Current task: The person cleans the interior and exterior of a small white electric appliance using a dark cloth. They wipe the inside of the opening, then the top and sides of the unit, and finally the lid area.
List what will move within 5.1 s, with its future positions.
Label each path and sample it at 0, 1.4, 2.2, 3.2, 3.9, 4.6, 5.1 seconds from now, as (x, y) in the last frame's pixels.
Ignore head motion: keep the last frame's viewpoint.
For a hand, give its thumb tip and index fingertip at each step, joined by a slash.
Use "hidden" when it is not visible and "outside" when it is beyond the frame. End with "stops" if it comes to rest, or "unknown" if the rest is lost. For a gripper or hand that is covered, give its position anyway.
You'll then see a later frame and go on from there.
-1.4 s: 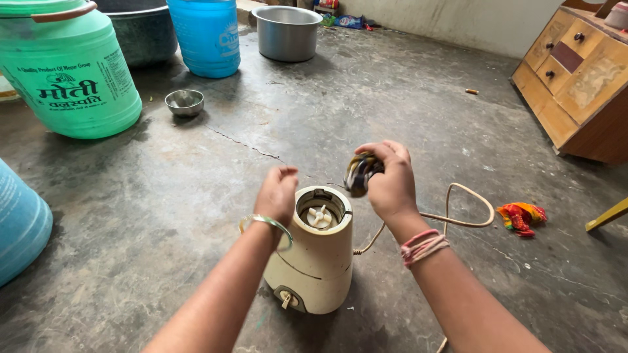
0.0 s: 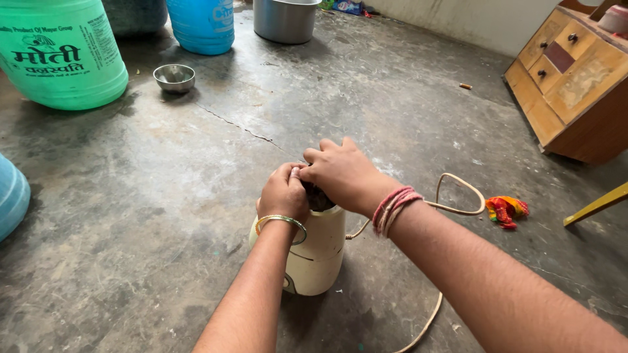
dark patterned cloth: (316, 194) (313, 189) (326, 183) (330, 187) (348, 181) (306, 174) (310, 171)
left hand: (294, 169)/(302, 167) (291, 170)/(301, 172) (290, 170)/(300, 173) (291, 169)/(303, 169) (342, 168)/(334, 135) (272, 166)/(281, 132) (276, 174)/(285, 137)
right hand: (317, 180)/(306, 180) (328, 190)/(318, 183) (337, 189)/(329, 179) (339, 190)/(349, 191) (365, 167)/(354, 167) (331, 163)/(319, 164) (345, 144)/(320, 151)

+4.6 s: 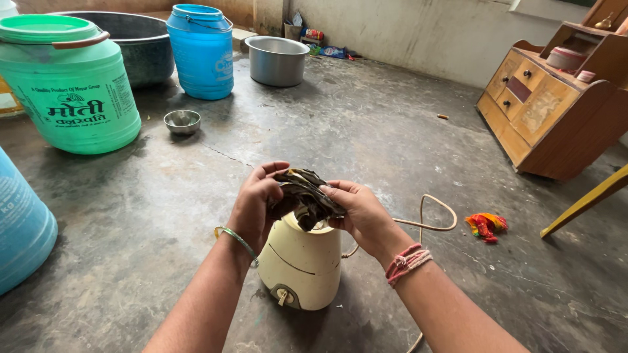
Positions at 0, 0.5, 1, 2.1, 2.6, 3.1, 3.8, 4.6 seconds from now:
dark patterned cloth: (305, 196) (308, 194) (298, 204) (289, 193) (285, 198) (286, 194) (295, 187) (307, 189)
left hand: (279, 191)/(285, 164) (282, 197)/(288, 168) (288, 175)/(300, 183) (292, 198)/(293, 192) (295, 204)/(291, 198) (292, 202)/(289, 197) (298, 196)/(293, 192) (307, 194)/(299, 190)
right hand: (325, 187)/(315, 188) (335, 172)/(316, 178) (305, 174)/(314, 170) (329, 200)/(324, 193) stops

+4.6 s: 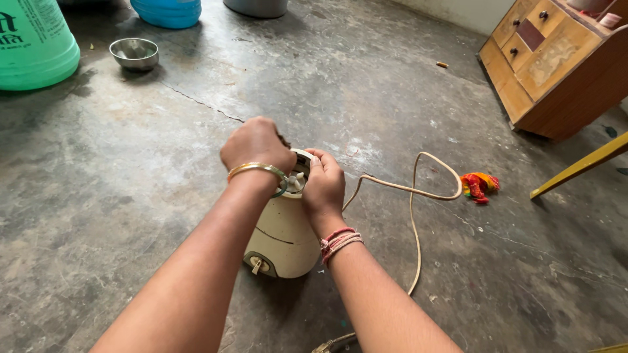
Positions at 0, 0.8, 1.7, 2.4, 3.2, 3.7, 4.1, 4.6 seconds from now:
dark patterned cloth: (286, 145) (278, 166) (278, 138) (282, 138) (302, 139) (307, 137) (317, 150) (311, 143)
left hand: (285, 152)/(275, 146) (278, 146)/(273, 141) (276, 147)/(271, 141) (286, 151)/(280, 145) (306, 150)/(299, 142) (310, 143)/(300, 136) (314, 156)/(316, 146) (316, 149)/(306, 144)
right hand: (317, 157)/(303, 154) (319, 156)/(304, 152) (319, 159)/(307, 154) (322, 160)/(308, 151) (324, 164)/(308, 153) (325, 164)/(311, 153) (318, 168)/(313, 152) (339, 168)/(314, 153)

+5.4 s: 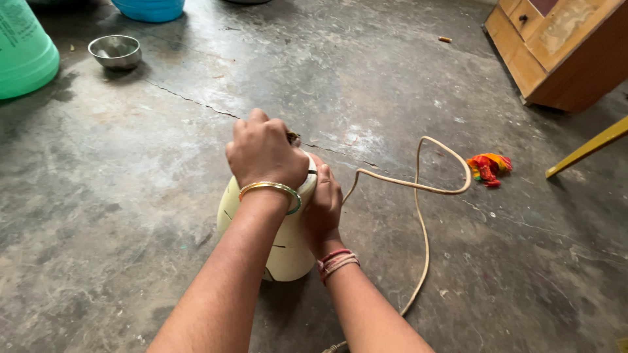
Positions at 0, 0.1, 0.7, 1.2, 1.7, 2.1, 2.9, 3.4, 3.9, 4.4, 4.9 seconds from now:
cream mixer grinder base: (285, 226) (284, 225) (280, 232) (286, 229) (280, 232) (286, 226) (268, 225) (273, 223) stops
dark patterned cloth: (292, 138) (290, 139) (306, 157) (290, 140) (305, 159) (301, 144) (286, 180) (296, 171) (304, 169) (305, 172) (305, 177)
left hand: (295, 146)/(287, 141) (294, 144)/(287, 140) (306, 162)/(305, 154) (291, 148)/(282, 142) (307, 163)/(306, 158) (309, 153)/(298, 144) (293, 194)/(294, 187) (304, 185)/(305, 177) (310, 174)/(310, 168) (302, 180)/(304, 171) (295, 180)/(302, 176)
right hand: (328, 165)/(301, 152) (326, 166)/(302, 153) (325, 165)/(300, 159) (325, 168)/(301, 155) (324, 165)/(299, 164) (328, 167)/(301, 153) (326, 167)/(302, 153) (326, 166)/(302, 151) (325, 167)/(303, 152) (327, 168)/(303, 158) (326, 167)/(303, 171)

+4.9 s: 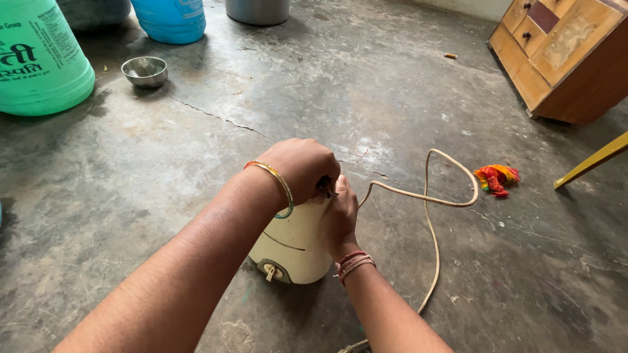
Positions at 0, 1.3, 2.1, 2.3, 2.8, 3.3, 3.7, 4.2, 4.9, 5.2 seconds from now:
cream mixer grinder base: (293, 229) (303, 227) (297, 230) (285, 234) (282, 230) (293, 230) (282, 228) (282, 228) (285, 229) (279, 231)
dark patterned cloth: (325, 186) (287, 199) (256, 233) (225, 210) (257, 172) (261, 206) (249, 181) (247, 197) (250, 197) (247, 187)
left hand: (316, 189)/(322, 186) (286, 201)/(284, 199) (255, 206)/(254, 203) (215, 189)/(211, 188) (258, 173)/(258, 166) (257, 194)/(252, 187) (253, 176)/(253, 174) (248, 179)/(247, 175) (246, 190)/(249, 176) (246, 177)/(251, 168)
right hand: (343, 178)/(321, 181) (347, 178)/(322, 167) (339, 168)/(317, 169) (307, 147)/(296, 149) (296, 157)/(294, 160) (298, 157)/(294, 156) (294, 155)/(292, 156) (291, 159)/(286, 157) stops

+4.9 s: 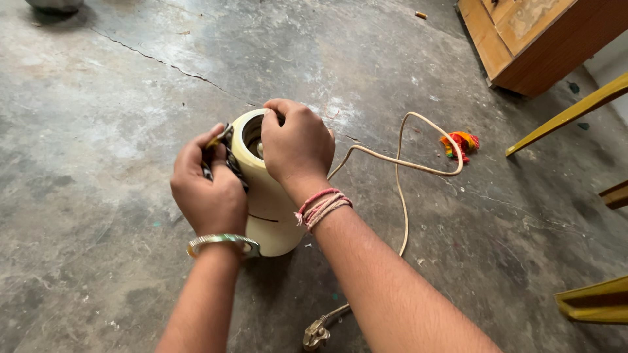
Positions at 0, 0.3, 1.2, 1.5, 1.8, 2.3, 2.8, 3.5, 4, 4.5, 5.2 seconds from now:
cream mixer grinder base: (266, 194) (258, 196) (273, 193) (273, 198) (241, 175) (271, 196) (256, 195) (256, 210) (258, 216) (247, 214) (245, 215)
dark patterned cloth: (224, 155) (217, 143) (228, 153) (231, 164) (251, 184) (223, 151) (221, 143) (190, 181) (209, 173) (216, 126) (213, 141)
left hand: (218, 146)/(222, 128) (216, 131)/(222, 119) (224, 150)/(223, 131) (221, 150)/(212, 132) (254, 177)/(230, 156) (225, 146)/(221, 131) (227, 121)/(233, 115) (177, 148)/(173, 139) (211, 163)/(208, 146) (216, 127)/(219, 117) (213, 134)/(216, 124)
right hand: (272, 112)/(268, 107) (272, 112)/(267, 108) (268, 118)/(267, 107) (270, 116)/(268, 105) (270, 116)/(269, 105) (269, 119)/(269, 106) (302, 139)/(313, 129) (268, 134)/(252, 119) (254, 125)/(259, 127) stops

